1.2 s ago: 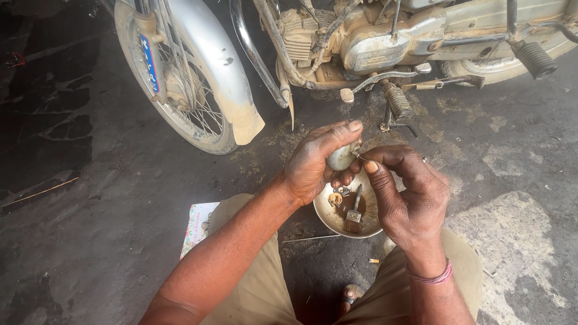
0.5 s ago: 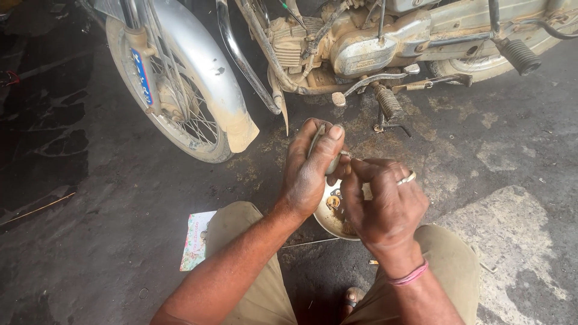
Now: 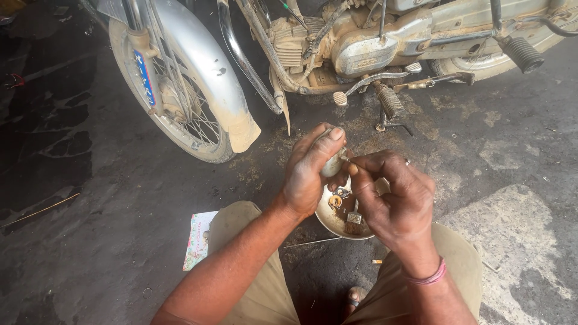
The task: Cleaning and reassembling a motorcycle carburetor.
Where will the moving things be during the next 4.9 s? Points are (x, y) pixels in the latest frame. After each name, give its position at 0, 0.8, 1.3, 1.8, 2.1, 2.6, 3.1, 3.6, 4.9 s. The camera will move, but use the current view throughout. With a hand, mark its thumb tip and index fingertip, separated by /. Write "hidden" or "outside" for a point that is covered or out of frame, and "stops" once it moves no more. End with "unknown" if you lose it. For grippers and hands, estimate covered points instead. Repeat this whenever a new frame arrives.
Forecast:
small grey metal carburetor: (332, 161) (321, 165) (325, 170) (320, 168) (319, 169) (318, 177) (324, 192) (319, 163) hidden
thin cleaning wire: (347, 161) (335, 171) (336, 170) (335, 170) (333, 171) (334, 177) (336, 200) (338, 174) hidden
left hand: (335, 132)/(343, 148) (313, 135)/(336, 147) (322, 138)/(339, 154) (324, 136)/(337, 159) (328, 138)/(336, 160) (338, 148)/(344, 168) (349, 172)/(345, 197) (333, 137)/(334, 154) unknown
right hand: (353, 169)/(355, 171) (344, 177)/(348, 172) (344, 177)/(347, 173) (344, 181)/(345, 178) (341, 181)/(342, 177) (342, 191)/(340, 184) (345, 205)/(344, 199) (353, 177)/(354, 168) (352, 172)/(351, 162)

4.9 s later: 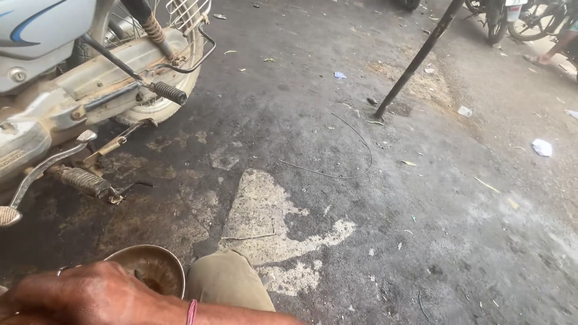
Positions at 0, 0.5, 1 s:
right hand: (32, 324)/(32, 307) (34, 324)/(36, 307) outside

